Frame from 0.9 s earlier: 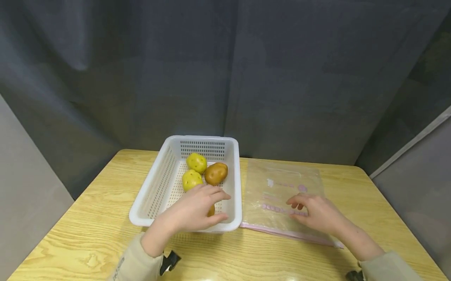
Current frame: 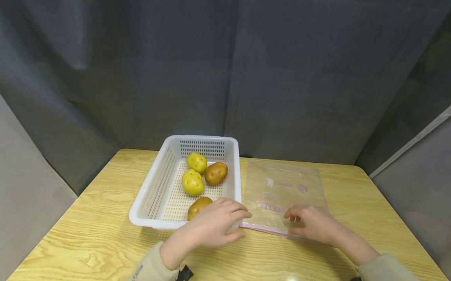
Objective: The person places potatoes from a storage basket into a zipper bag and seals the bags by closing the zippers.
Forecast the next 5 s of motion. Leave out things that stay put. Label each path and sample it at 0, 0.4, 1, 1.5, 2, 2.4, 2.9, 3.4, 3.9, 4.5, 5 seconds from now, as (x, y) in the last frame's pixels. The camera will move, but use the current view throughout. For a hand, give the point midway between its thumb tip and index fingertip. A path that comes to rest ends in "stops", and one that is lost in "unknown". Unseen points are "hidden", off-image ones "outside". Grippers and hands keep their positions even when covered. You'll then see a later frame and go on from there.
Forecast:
clear zipper bag with pink seal: (288, 201) (288, 201) (288, 201) (288, 200) (288, 200) (290, 200) (290, 200) (294, 203) (300, 209) stops
left hand: (254, 222) (259, 230) (269, 246) (274, 257) (276, 259) (277, 255) (278, 244) (278, 227) (281, 216) (280, 211) (282, 210)
right hand: (292, 222) (291, 227) (292, 233) (292, 233) (292, 232) (291, 228) (290, 224) (287, 221) (284, 221) (281, 220) (283, 214)

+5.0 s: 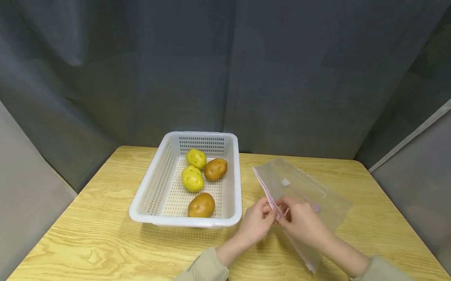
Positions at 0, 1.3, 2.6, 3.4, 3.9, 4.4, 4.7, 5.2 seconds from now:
clear zipper bag with pink seal: (302, 205) (303, 201) (311, 187) (311, 192) (311, 195) (308, 191) (311, 197) (311, 196)
left hand: (281, 206) (281, 203) (273, 202) (276, 200) (274, 197) stops
right hand: (282, 210) (304, 185) (323, 160) (315, 170) (312, 175) stops

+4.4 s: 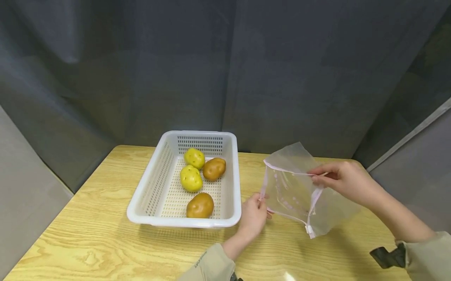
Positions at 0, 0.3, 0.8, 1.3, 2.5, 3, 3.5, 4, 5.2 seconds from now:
clear zipper bag with pink seal: (308, 191) (310, 196) (310, 196) (311, 198) (313, 199) stops
left hand: (272, 197) (274, 197) (273, 196) (276, 194) (282, 201) (272, 197) (254, 188) (239, 186) (217, 192)

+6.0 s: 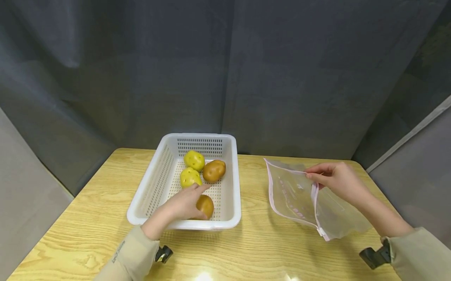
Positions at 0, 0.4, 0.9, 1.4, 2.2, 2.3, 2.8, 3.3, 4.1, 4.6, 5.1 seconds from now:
brown potato: (201, 208) (201, 207) (201, 207) (202, 207) (205, 202) (205, 201) (207, 195) (209, 193) (216, 185) (227, 184) (246, 185)
left hand: (215, 199) (215, 200) (214, 204) (215, 205) (216, 200) (216, 199) (219, 193) (220, 190) (227, 183) (239, 182) (257, 184)

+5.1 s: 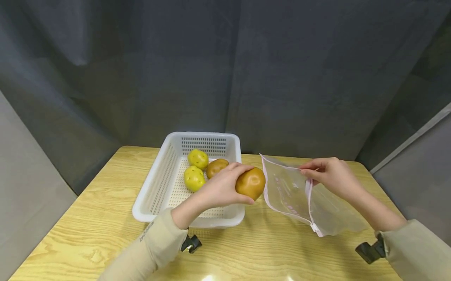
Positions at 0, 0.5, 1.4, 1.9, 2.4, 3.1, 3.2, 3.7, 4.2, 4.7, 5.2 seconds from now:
clear zipper bag with pink seal: (311, 197) (311, 198) (309, 198) (309, 198) (306, 197) (308, 195) (307, 196) (305, 195) stops
brown potato: (250, 183) (256, 184) (270, 187) (275, 189) (280, 192) (282, 190) (283, 190) (283, 192) (286, 191) (283, 193) (285, 197)
left hand: (260, 183) (266, 183) (279, 187) (285, 188) (288, 190) (291, 188) (291, 188) (290, 190) (293, 190) (291, 192) (292, 194)
right hand: (304, 172) (302, 172) (301, 173) (300, 173) (299, 170) (301, 169) (300, 170) (298, 168) (295, 169) (303, 165) (301, 168)

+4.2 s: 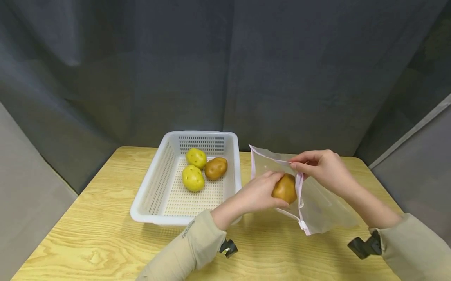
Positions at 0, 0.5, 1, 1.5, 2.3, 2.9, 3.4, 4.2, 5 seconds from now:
brown potato: (284, 189) (282, 191) (283, 194) (284, 203) (293, 202) stops
left hand: (292, 188) (289, 189) (290, 191) (288, 193) (286, 192) (265, 180) (250, 175) (227, 173) (222, 166)

